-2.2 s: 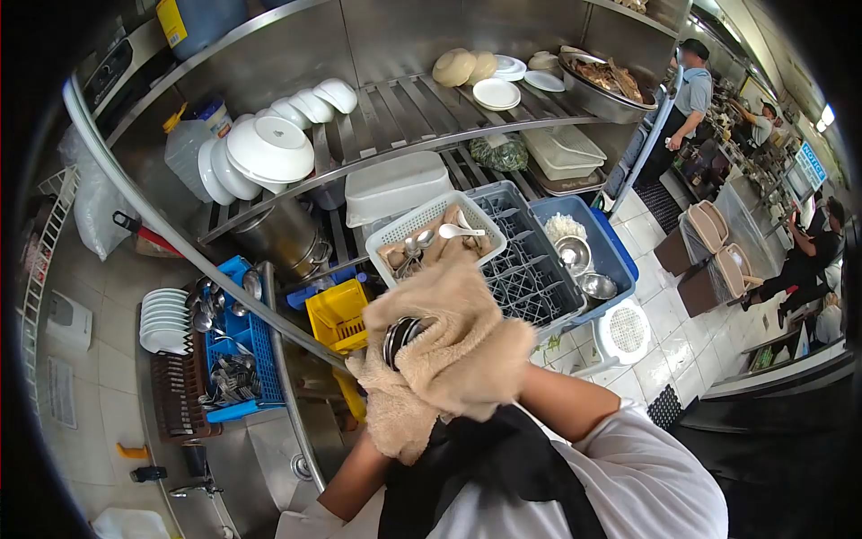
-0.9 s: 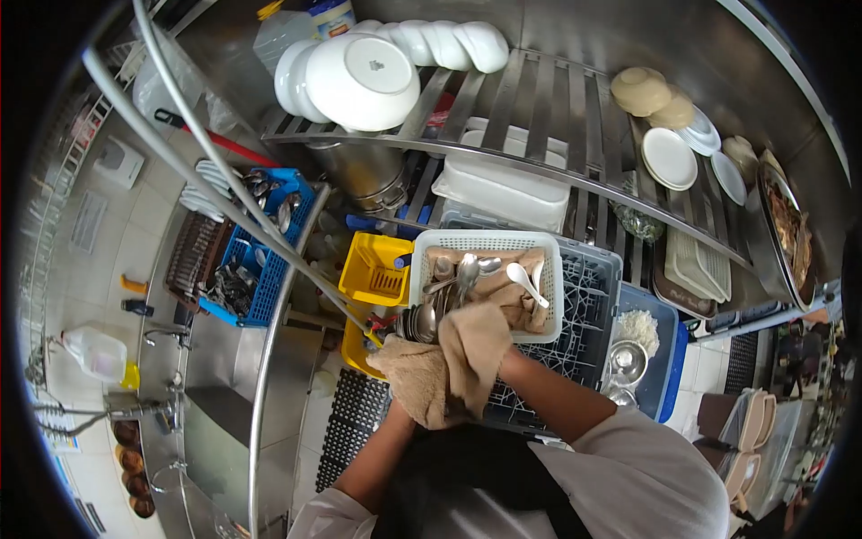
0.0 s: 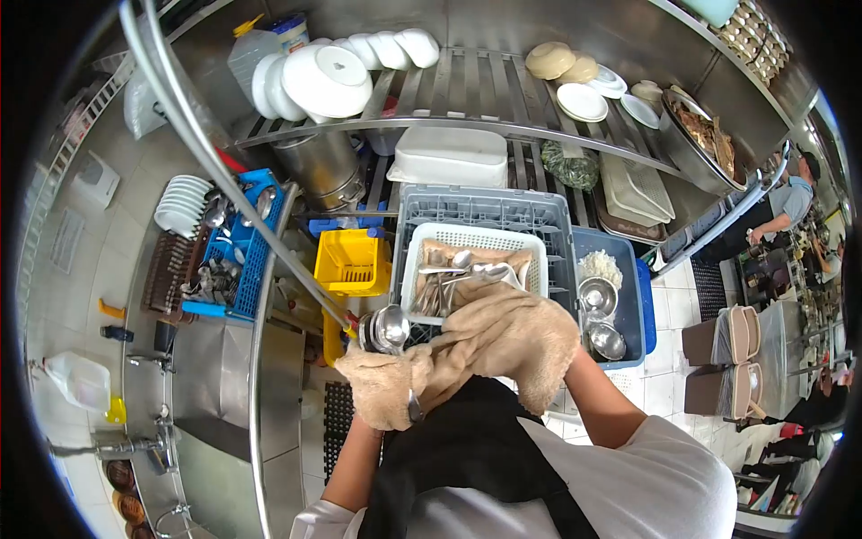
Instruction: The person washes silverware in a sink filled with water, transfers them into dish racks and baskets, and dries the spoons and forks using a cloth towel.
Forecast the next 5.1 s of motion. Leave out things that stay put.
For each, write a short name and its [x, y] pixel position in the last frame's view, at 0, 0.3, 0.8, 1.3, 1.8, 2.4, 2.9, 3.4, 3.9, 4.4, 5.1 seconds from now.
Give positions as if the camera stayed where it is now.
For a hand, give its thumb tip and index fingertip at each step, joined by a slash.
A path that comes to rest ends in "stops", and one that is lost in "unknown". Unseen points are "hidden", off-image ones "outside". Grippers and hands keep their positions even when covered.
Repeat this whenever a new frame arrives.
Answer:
beige cloth towel: [465, 350] [425, 396] [425, 367] [424, 321] [422, 326] [421, 330] [409, 329] [417, 328] [419, 345] [422, 328] [423, 339]
bunch of metal spoons: [385, 330] [410, 357] [399, 326] [403, 297] [383, 292] [411, 290] [383, 304] [405, 288] [409, 315] [421, 280] [410, 300]
left hand: [415, 358]/[414, 345] [426, 370]/[414, 355] [390, 354]/[388, 352] [431, 307]/[417, 297] [412, 309]/[403, 307] [413, 300]/[407, 310] [390, 329]/[370, 311] [406, 299]/[397, 301] [434, 332]/[402, 305] [426, 277]/[419, 304] [426, 319]/[399, 304]
right hand: [498, 331]/[488, 311] [423, 360]/[417, 347] [464, 311]/[458, 311] [431, 317]/[436, 314] [451, 313]/[451, 310] [445, 275]/[441, 270] [447, 288]/[439, 284] [440, 271]/[431, 276] [456, 322]/[445, 312] [436, 287]/[426, 284] [455, 318]/[448, 312]

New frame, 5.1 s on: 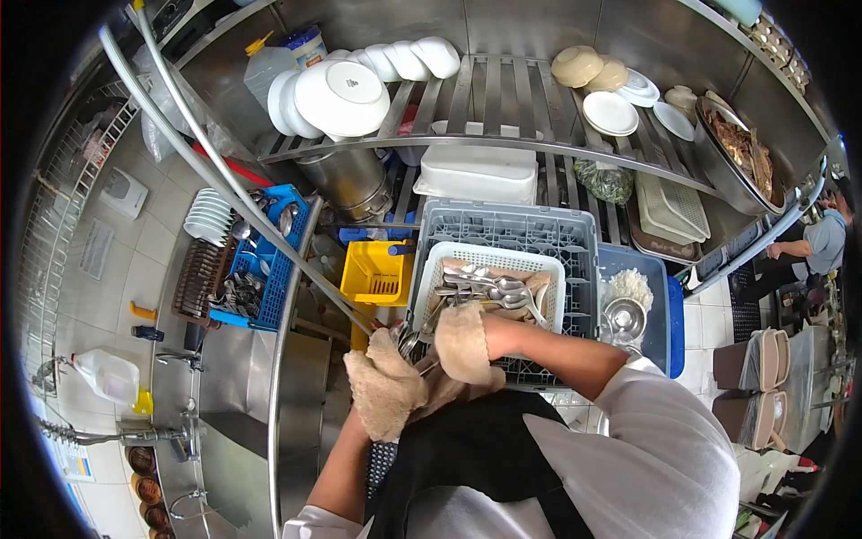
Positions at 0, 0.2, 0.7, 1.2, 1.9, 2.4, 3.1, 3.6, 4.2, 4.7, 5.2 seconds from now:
beige cloth towel: [420, 375] [419, 360] [424, 361] [424, 364] [422, 372] [430, 364] [425, 358] [423, 359] [440, 348] [422, 364] [428, 355]
bunch of metal spoons: [405, 340] [390, 319] [414, 331] [418, 319] [395, 334] [415, 324] [403, 319] [414, 318] [428, 317] [409, 330] [417, 301]
left hand: [418, 361]/[395, 342] [405, 332]/[400, 338] [408, 346]/[393, 335] [426, 360]/[412, 353] [416, 356]/[401, 363] [438, 352]/[423, 366] [430, 359]/[422, 354] [428, 342]/[425, 349] [446, 351]/[436, 341] [414, 373]/[399, 357] [433, 348]/[425, 336]
right hand: [457, 352]/[451, 346] [444, 314]/[436, 310] [444, 338]/[438, 327] [445, 313]/[434, 312] [469, 337]/[466, 328] [458, 300]/[447, 299] [436, 321]/[430, 312] [436, 333]/[434, 326] [464, 306]/[454, 301] [460, 338]/[452, 328] [440, 317]/[432, 311]

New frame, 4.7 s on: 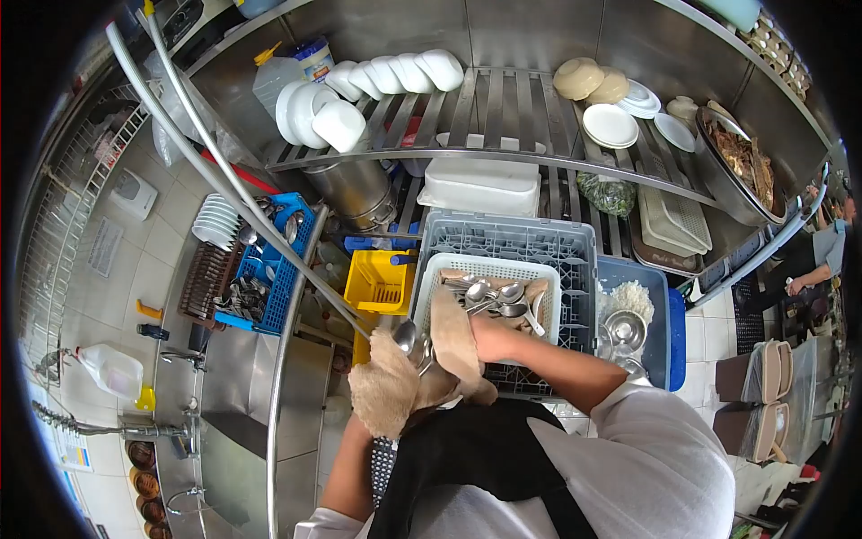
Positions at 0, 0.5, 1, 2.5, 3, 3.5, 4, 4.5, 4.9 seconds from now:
beige cloth towel: [418, 371] [423, 362] [438, 349] [456, 349] [444, 338] [419, 369] [244, 417] [207, 406] [194, 393]
bunch of metal spoons: [405, 337] [414, 309] [433, 312] [442, 303] hidden hidden hidden hidden hidden
left hand: [409, 379]/[395, 363] [429, 355]/[422, 344] [434, 353]/[427, 343] [467, 333]/[454, 323] [463, 347]/[457, 325] [387, 367]/[393, 347] [236, 394]/[239, 382] [207, 400]/[210, 394] [194, 381]/[196, 376]
right hand: [455, 346]/[448, 336] [436, 325]/[428, 320] [455, 329]/[447, 318] [470, 321]/[462, 314] [466, 309]/[459, 301] [480, 316]/[475, 300] [235, 293]/[229, 291] [212, 314]/[207, 310] [208, 317]/[208, 312]

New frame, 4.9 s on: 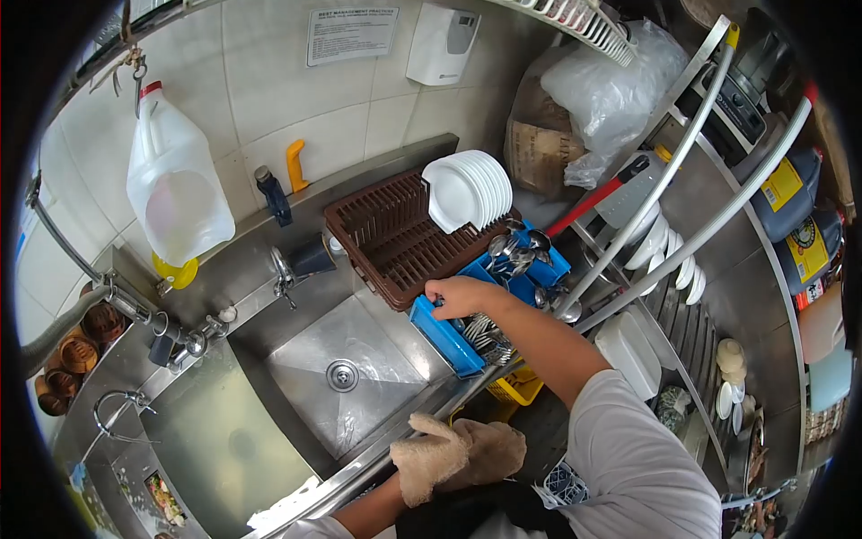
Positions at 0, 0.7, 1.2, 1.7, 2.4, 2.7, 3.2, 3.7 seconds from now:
beige cloth towel: [455, 455] [450, 476] [468, 399] [407, 400] [403, 399] [416, 402] [392, 406] [391, 403]
bunch of large metal spoons: hidden hidden [483, 409] [431, 349] [416, 354] [415, 350] [387, 358] [417, 353]
left hand: [490, 450]/[489, 442] [489, 439]/[480, 436] [516, 394]/[509, 368] [434, 379]/[442, 372] [433, 367]/[437, 376] [459, 402]/[453, 409] [413, 377]/[426, 389] [424, 370]/[432, 369]
right hand: [439, 310]/[432, 296] [440, 291]/[439, 289] [578, 424]/[566, 433] [471, 308]/[462, 296] [483, 342]/[472, 338] [470, 266]/[475, 261] [450, 280]/[452, 269] [476, 330]/[488, 320]

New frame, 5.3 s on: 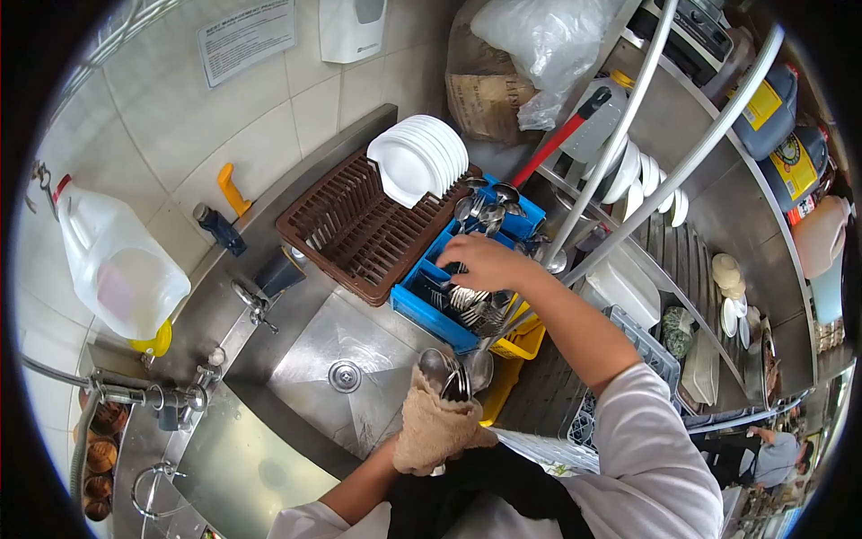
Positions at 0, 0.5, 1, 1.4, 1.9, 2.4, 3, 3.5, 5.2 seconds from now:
beige cloth towel: [436, 426] [404, 425] [444, 414] [418, 430] [418, 424] [422, 437] [440, 461] [535, 497] [659, 494]
bunch of large metal spoons: [450, 373] [382, 380] [447, 371] [416, 384] [414, 374] [410, 392] [423, 411] [532, 456] [648, 468]
metal fork: hidden hidden hidden hidden [475, 250] [539, 412] hidden hidden hidden
left hand: [464, 416]/[458, 407] [431, 408]/[425, 405] [476, 402]/[472, 386] [476, 405]/[459, 393] [455, 407]/[443, 401] [456, 412]/[446, 412] [467, 434]/[458, 436] [547, 467]/[533, 470] [640, 495]/[640, 486]
right hand: [454, 277]/[444, 272] [464, 252]/[465, 248] [466, 307]/[450, 304] [429, 286]/[429, 280] [442, 203]/[442, 218] [531, 341]/[518, 355] [464, 266]/[464, 283] [577, 481]/[561, 458] [687, 469]/[686, 464]

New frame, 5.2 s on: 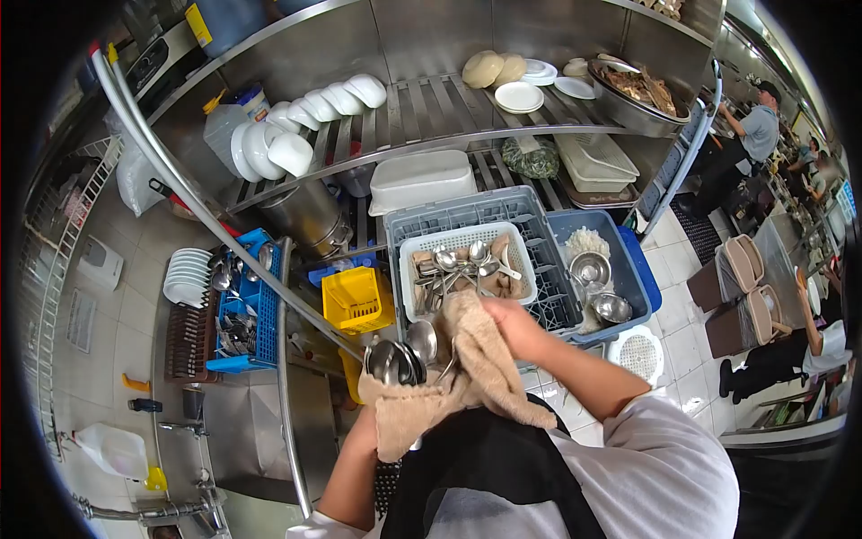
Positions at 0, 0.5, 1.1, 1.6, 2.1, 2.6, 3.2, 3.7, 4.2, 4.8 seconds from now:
beige cloth towel: [458, 377] [467, 320] [460, 308] [442, 304] [459, 309] [455, 305] [466, 275] [470, 294] [463, 310] [458, 302]
bunch of large metal spoons: [399, 360] [415, 321] [423, 305] [402, 281] [412, 294] [405, 296] [417, 284] [409, 285] [413, 285] [407, 297]
left hand: [415, 396]/[424, 381] [432, 332]/[448, 323] [453, 333]/[449, 316] [431, 301]/[433, 293] [453, 326]/[440, 308] [449, 327]/[440, 310] [449, 321]/[452, 314] [445, 324]/[447, 308] [453, 314]/[458, 313] [464, 322]/[457, 314]
right hand: [471, 319]/[461, 314] [474, 270]/[457, 280] [455, 291]/[446, 288] [445, 274]/[434, 272] [458, 280]/[449, 280] [434, 266]/[425, 270] [467, 273]/[453, 255] [482, 255]/[469, 254] [461, 293]/[458, 295] [449, 284]/[434, 282]

